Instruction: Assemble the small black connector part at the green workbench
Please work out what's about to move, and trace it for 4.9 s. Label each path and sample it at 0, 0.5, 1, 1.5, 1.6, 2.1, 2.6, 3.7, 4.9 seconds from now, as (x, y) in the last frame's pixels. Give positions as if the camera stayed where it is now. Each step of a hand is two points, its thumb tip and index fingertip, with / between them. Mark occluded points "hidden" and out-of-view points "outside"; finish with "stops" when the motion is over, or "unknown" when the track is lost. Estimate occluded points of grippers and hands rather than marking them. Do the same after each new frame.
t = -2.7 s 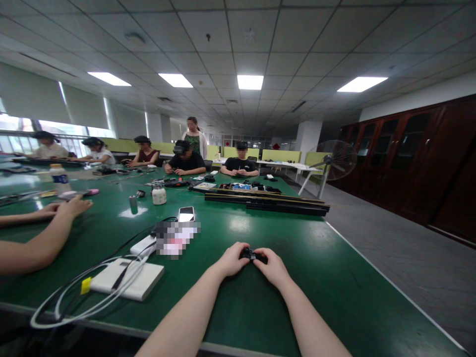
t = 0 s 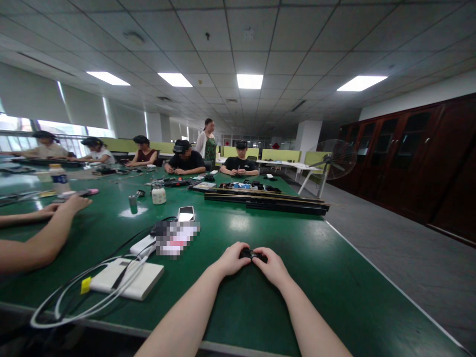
small silver metal insert: (254, 255) (254, 253) (260, 247) (264, 244) (265, 244) (267, 242) (269, 240) (267, 243) (253, 256)
right hand: (255, 259)/(253, 253) (256, 256)/(254, 251) (260, 250)/(258, 244) (264, 247)/(263, 240) (264, 247)/(263, 240) (267, 244)/(267, 238) (268, 243)/(268, 238) (269, 246)/(265, 240) (255, 260)/(252, 255)

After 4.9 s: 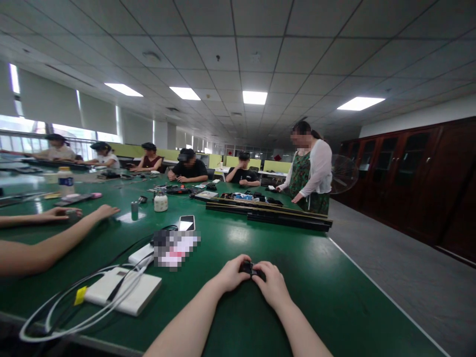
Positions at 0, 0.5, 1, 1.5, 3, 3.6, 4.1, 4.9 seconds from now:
right hand: (256, 277)/(252, 271) (259, 278)/(256, 261) stops

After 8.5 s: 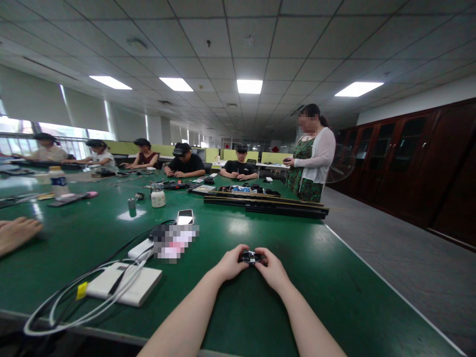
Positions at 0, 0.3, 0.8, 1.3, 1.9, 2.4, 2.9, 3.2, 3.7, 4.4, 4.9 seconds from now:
small silver metal insert: (252, 259) (252, 258) (254, 258) (254, 259) (255, 256) (259, 252) (263, 249) stops
right hand: (257, 263)/(254, 251) (256, 263)/(253, 251) (255, 262)/(252, 256) (255, 262)/(252, 255) (257, 259)/(252, 254) (261, 255)/(256, 248) (265, 251)/(260, 243) stops

